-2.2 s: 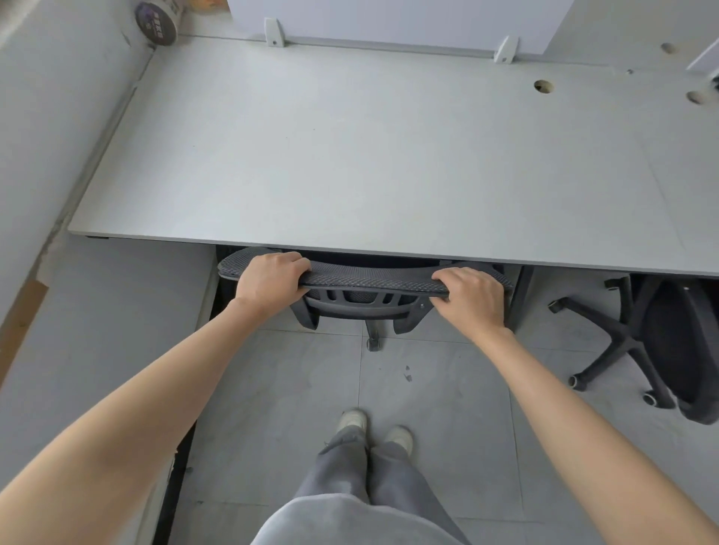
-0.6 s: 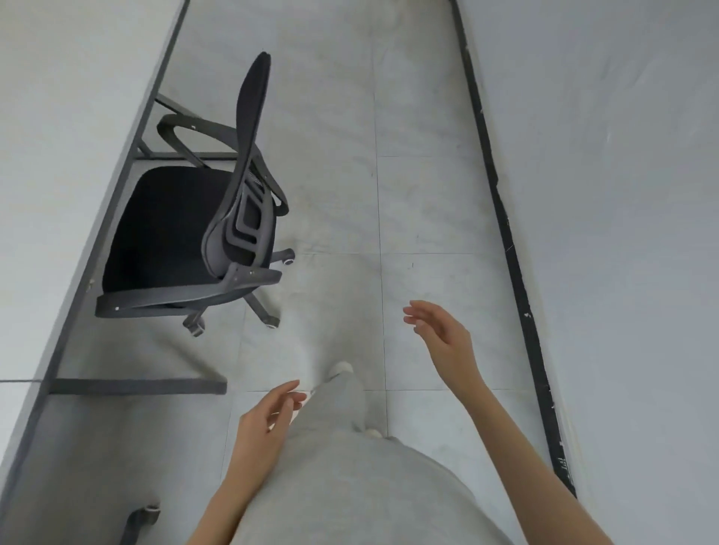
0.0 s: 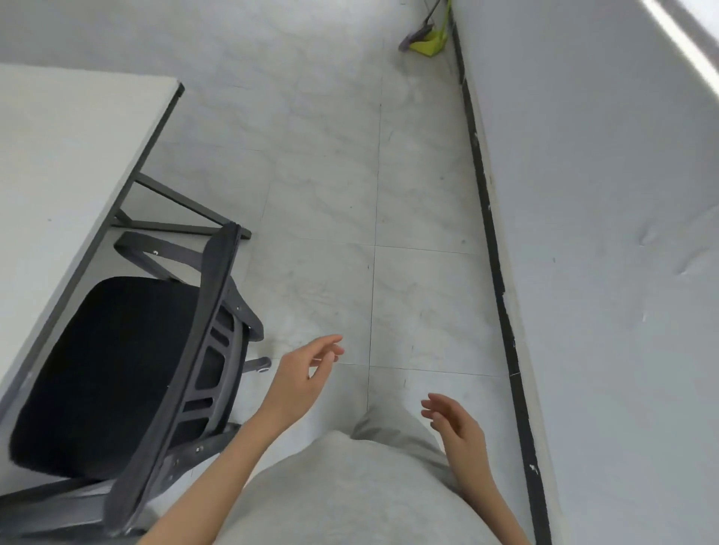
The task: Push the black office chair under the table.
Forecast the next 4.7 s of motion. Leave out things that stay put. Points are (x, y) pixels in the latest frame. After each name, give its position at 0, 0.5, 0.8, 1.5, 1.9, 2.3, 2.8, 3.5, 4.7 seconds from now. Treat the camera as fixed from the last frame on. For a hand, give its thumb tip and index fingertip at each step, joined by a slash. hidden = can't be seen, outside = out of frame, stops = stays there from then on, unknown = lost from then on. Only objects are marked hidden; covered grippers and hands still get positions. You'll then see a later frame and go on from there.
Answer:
black office chair with slotted back: (152, 382) (152, 382) (165, 374) (182, 358) (182, 356) (210, 333) (213, 323) (198, 291) (161, 333)
left hand: (330, 354)/(344, 339) (265, 307)/(260, 291) (215, 354)/(184, 354) (217, 327)/(213, 330) (258, 315)/(239, 310) (268, 337)/(252, 326) (250, 330)/(240, 326) (218, 276)/(200, 264) (117, 293)/(97, 287)
right hand: (435, 417)/(425, 400) (302, 227)/(284, 228) (239, 282)/(210, 280) (222, 224)/(210, 232) (236, 211)/(228, 216) (292, 222)/(276, 225) (283, 214)/(279, 229) (217, 166)/(213, 180) (164, 190)/(144, 194)

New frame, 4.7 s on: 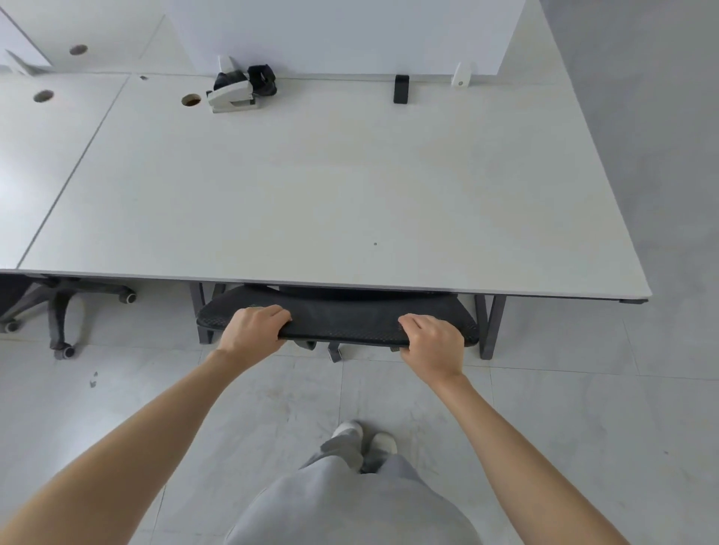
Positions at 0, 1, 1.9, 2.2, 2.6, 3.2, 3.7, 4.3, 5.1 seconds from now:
black office chair with slotted back: (339, 316) (317, 311) stops
left hand: (275, 348)/(278, 331) (356, 387)/(376, 386) outside outside outside outside outside outside outside
right hand: (418, 356)/(407, 337) (476, 423)/(475, 397) outside outside outside outside outside outside outside

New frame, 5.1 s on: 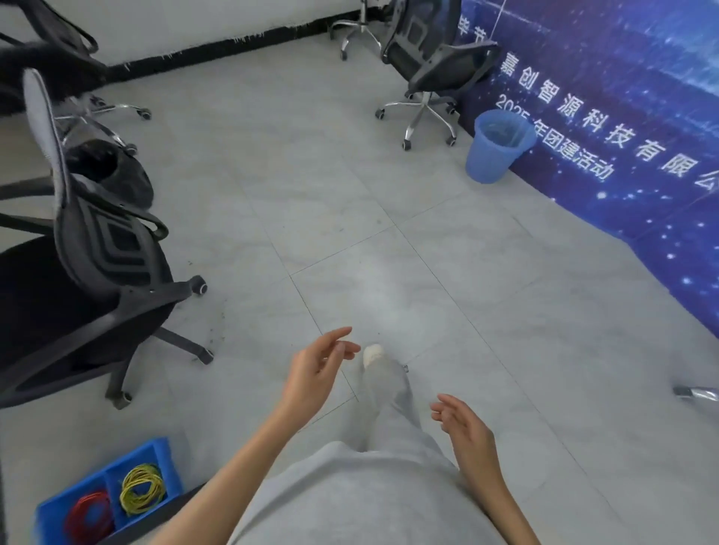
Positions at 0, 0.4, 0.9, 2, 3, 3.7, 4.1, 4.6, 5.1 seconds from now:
black office chair with square-patterned back: (84, 275) (84, 275) (84, 275) (81, 242) (90, 222) (66, 225) (63, 222) (128, 195) (99, 193)
left hand: (338, 345)/(353, 331) (280, 270)/(285, 253) (171, 150)/(171, 142) (92, 170)/(66, 166) (88, 154)/(85, 166) (39, 167)/(33, 174) (48, 179)/(46, 185) (189, 161)/(171, 152) (133, 164)/(133, 165)
right hand: (441, 411)/(434, 399) (363, 190)/(354, 184) (274, 136)/(264, 135) (58, 108)/(47, 117) (98, 115)/(79, 112) (33, 123)/(20, 127) (34, 126)/(29, 130) (159, 106)/(140, 111) (107, 103)/(105, 119)

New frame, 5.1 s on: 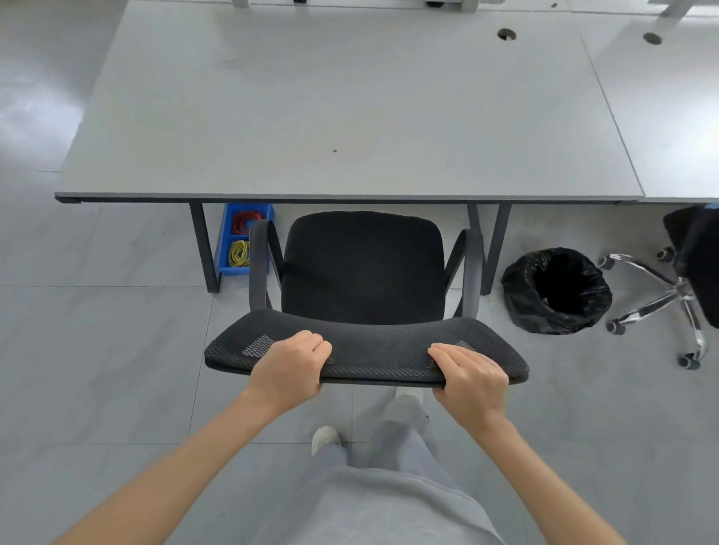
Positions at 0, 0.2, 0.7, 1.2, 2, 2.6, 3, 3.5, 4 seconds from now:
black office chair with square-patterned back: (365, 309) (366, 288) (369, 272) (370, 262) (359, 252) (427, 240) stops
left hand: (307, 371)/(312, 370) (315, 333)/(322, 322) (330, 279)/(338, 262) (315, 246)/(324, 227) (362, 219)/(362, 202) (459, 293)/(481, 298) (709, 392)/outside outside outside
right hand: (444, 371)/(429, 356) (445, 332)/(434, 313) (450, 251)/(438, 247) (434, 222)/(425, 217) (437, 218)/(429, 206) (495, 400)/(509, 383) (610, 516)/(630, 515) outside outside

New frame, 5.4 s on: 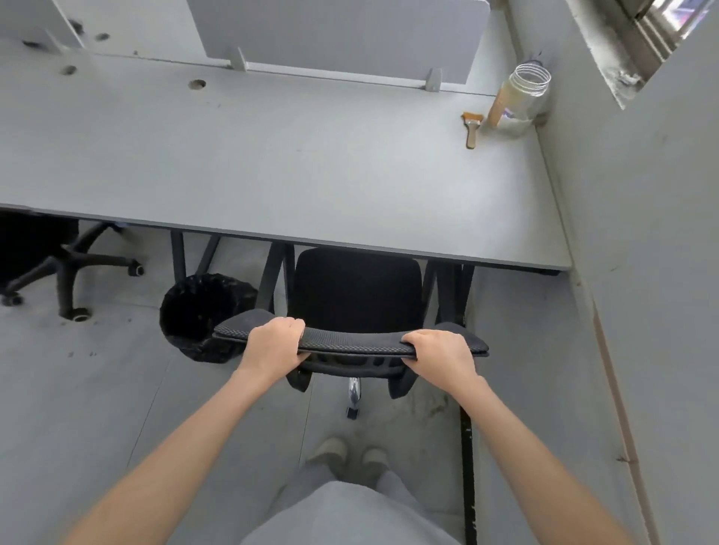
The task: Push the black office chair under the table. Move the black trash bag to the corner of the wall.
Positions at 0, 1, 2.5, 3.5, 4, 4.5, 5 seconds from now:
black office chair with chrome base: (357, 320) (326, 337) (352, 317) (368, 310) (368, 309) (372, 284) (372, 284)
left hand: (306, 351)/(295, 342) (274, 432)/(267, 415) (283, 314)/(277, 307) (288, 283)/(288, 261) (298, 260)/(303, 247) (163, 351)/(168, 335) (74, 357)/(84, 343)
right hand: (401, 349)/(399, 339) (388, 357)/(378, 344) (389, 319)/(389, 313) (397, 271)/(397, 262) (391, 272)/(387, 260) (283, 299)/(271, 292) (204, 330)/(195, 327)

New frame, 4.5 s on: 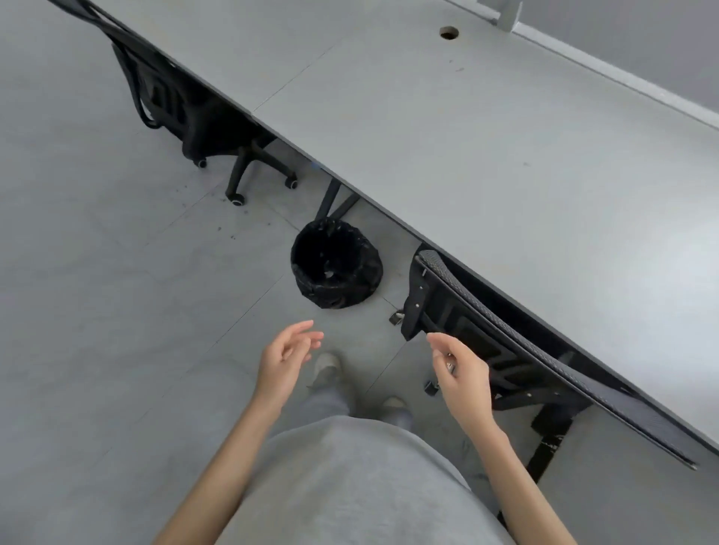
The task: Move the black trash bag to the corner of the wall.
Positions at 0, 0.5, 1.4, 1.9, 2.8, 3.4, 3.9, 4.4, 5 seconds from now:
bin lined with a black trash bag: (336, 263) (336, 263) (322, 260) (327, 262) (281, 307) (162, 461) outside outside outside
left hand: (304, 338)/(315, 324) (232, 285)/(244, 276) (284, 246)/(286, 245) (287, 255)/(288, 251) (240, 256)/(234, 257) (199, 380)/(202, 375) outside outside outside
right hand: (436, 353)/(427, 336) (337, 314)/(330, 306) (340, 266)/(349, 266) (353, 266)/(356, 264) (308, 355)/(311, 353) outside outside outside outside

